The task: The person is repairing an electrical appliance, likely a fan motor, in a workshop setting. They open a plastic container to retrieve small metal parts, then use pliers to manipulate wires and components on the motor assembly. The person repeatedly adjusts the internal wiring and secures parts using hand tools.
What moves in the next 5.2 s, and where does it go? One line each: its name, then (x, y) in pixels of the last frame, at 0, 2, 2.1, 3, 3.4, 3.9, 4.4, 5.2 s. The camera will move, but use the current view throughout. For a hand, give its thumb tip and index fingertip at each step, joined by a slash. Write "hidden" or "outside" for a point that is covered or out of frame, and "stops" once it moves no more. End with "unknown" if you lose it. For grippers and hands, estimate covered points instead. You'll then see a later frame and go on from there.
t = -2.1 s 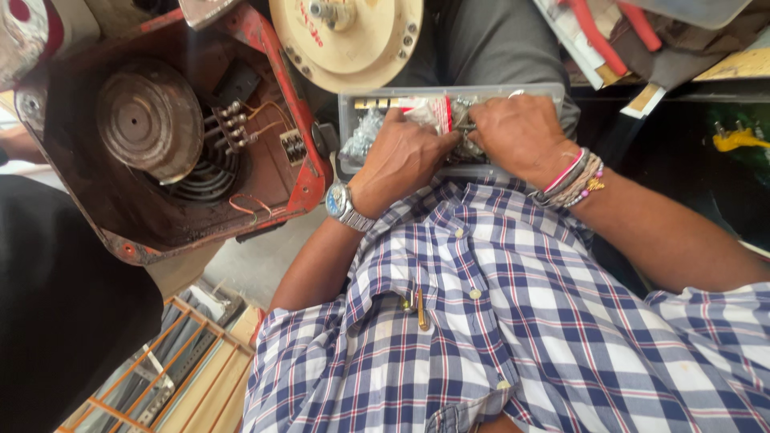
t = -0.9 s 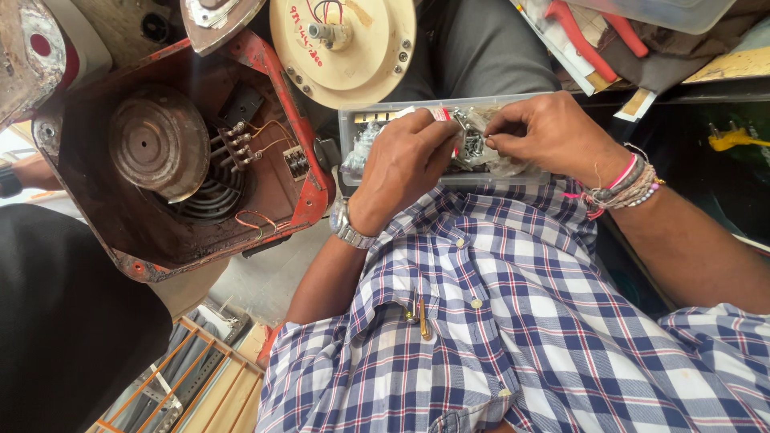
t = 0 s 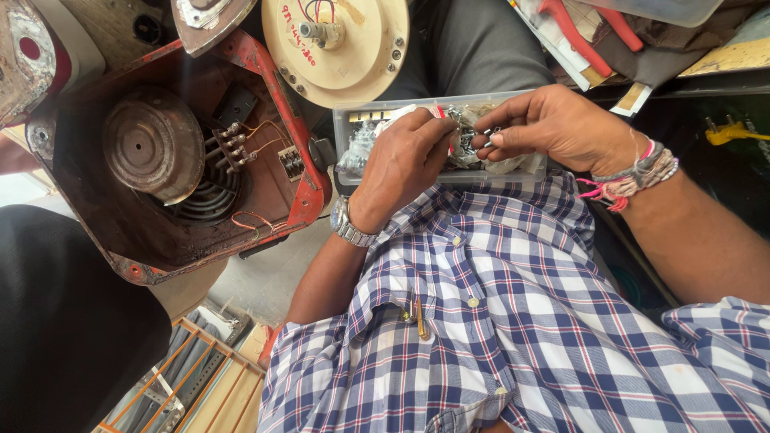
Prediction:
white and red packet of fasteners: (431, 124) (377, 113) stops
left hand: (450, 140)/(454, 124) outside outside outside outside stops
right hand: (496, 135)/(478, 125) outside unknown

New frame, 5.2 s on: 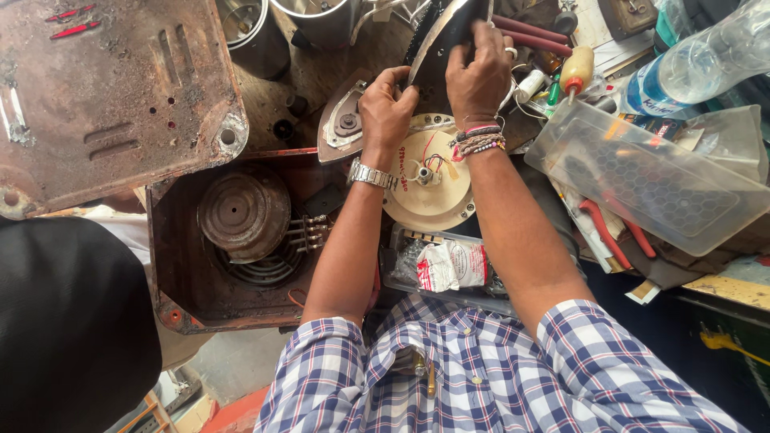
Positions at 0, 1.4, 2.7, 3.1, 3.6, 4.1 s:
dark electric iron body: (443, 34) (446, 36) (445, 37) (445, 37) (445, 43) (449, 70)
left hand: (411, 87)/(407, 70) (412, 88)/(408, 70) (412, 89)/(407, 71) (412, 89)/(408, 71) (413, 92)/(411, 74) (408, 77)/(407, 89)
right hand: (463, 46)/(470, 39) (457, 43)/(468, 34) (454, 44)/(467, 41) (455, 42)/(473, 32) (451, 43)/(474, 30) (511, 106)/(510, 99)

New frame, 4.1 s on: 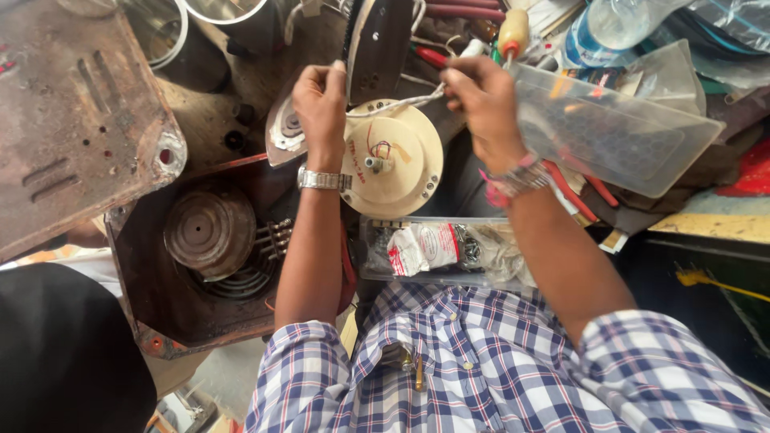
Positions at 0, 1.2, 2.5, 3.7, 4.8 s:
dark electric iron body: (378, 46) (409, 74) (409, 74) (385, 46) (377, 35)
red-handled pliers: (568, 177) (568, 177) (568, 177) (557, 167) (427, 45)
clear plastic lid: (611, 129) (611, 129) (624, 160) (694, 82) (694, 82)
left hand: (342, 60)/(344, 73) (427, 236)/(420, 217) (376, 209)/(369, 198) (377, 37)/(348, 4) (365, 40)/(354, 35)
right hand: (449, 71)/(448, 64) (494, 274)/(489, 268) (637, 172)/(659, 146) (567, 207)/(581, 184) (447, 77)/(443, 53)

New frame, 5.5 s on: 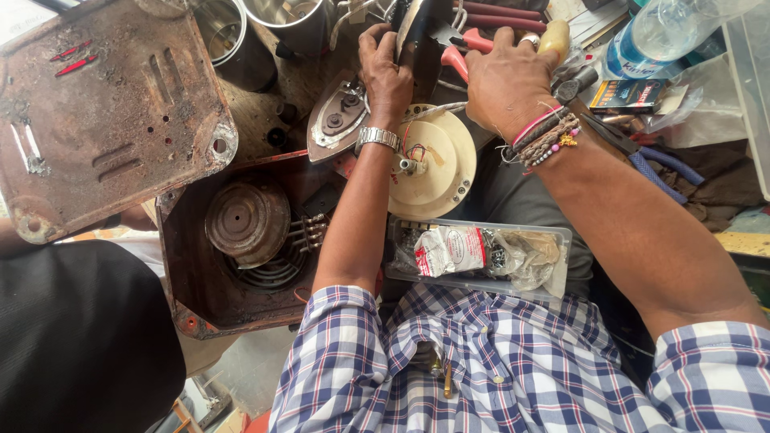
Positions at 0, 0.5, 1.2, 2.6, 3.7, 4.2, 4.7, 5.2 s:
dark electric iron body: (423, 38) (422, 38) (420, 39) (420, 34) (420, 36) (421, 41) (419, 60) hidden
red-handled pliers: (467, 51) (467, 48) (466, 49) (472, 39) (466, 41) (489, 65) (646, 190) (687, 218)
left hand: (409, 45)/(401, 41) (408, 46)/(399, 40) (409, 45)/(400, 40) (410, 44)/(401, 41) (409, 42)/(402, 39) (411, 42)/(401, 35) (409, 43)/(399, 23) unknown
right hand: (479, 90)/(482, 68) (485, 80)/(481, 62) (481, 84)/(479, 68) (484, 63)/(486, 38) (454, 62)/(483, 55) (503, 106)/(493, 76) (632, 223)/(632, 191) (626, 243)/(626, 227)

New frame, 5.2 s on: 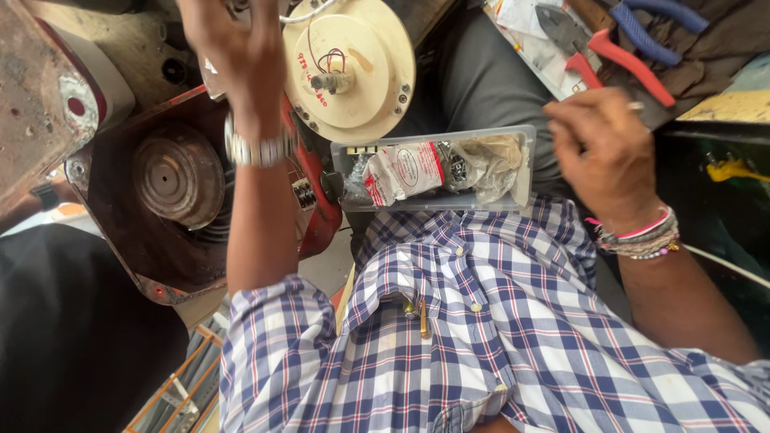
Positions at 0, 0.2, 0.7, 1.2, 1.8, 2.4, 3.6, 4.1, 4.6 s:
white and red packet of fasteners: (404, 172) (404, 172) (413, 171) (429, 177) (393, 180) stops
right hand: (560, 128)/(556, 111) (483, 172)/(480, 160) (476, 179)/(473, 173) (475, 190)/(472, 187) (381, 48)/(375, 34) outside outside stops

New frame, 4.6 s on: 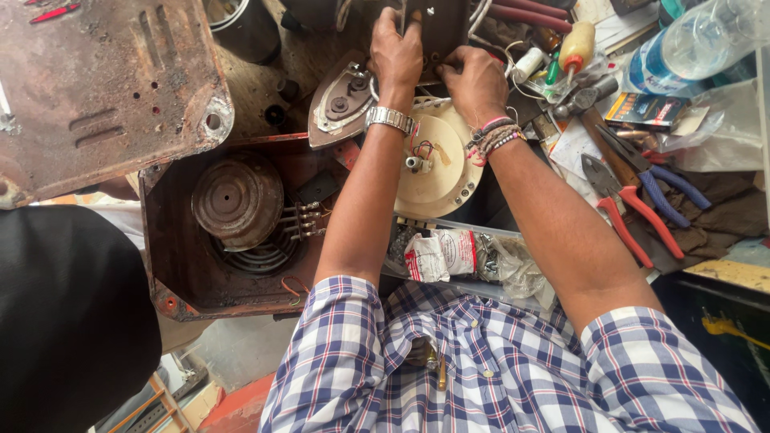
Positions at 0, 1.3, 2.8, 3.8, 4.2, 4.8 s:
red-handled pliers: (621, 204) (621, 204) (621, 204) (608, 207) (546, 138) (487, 88)
right hand: (440, 68)/(446, 64) (463, 77)/(450, 68) (459, 84)/(448, 74) (609, 245)/(629, 232) (588, 183)/(572, 153) (504, 103)/(521, 93)

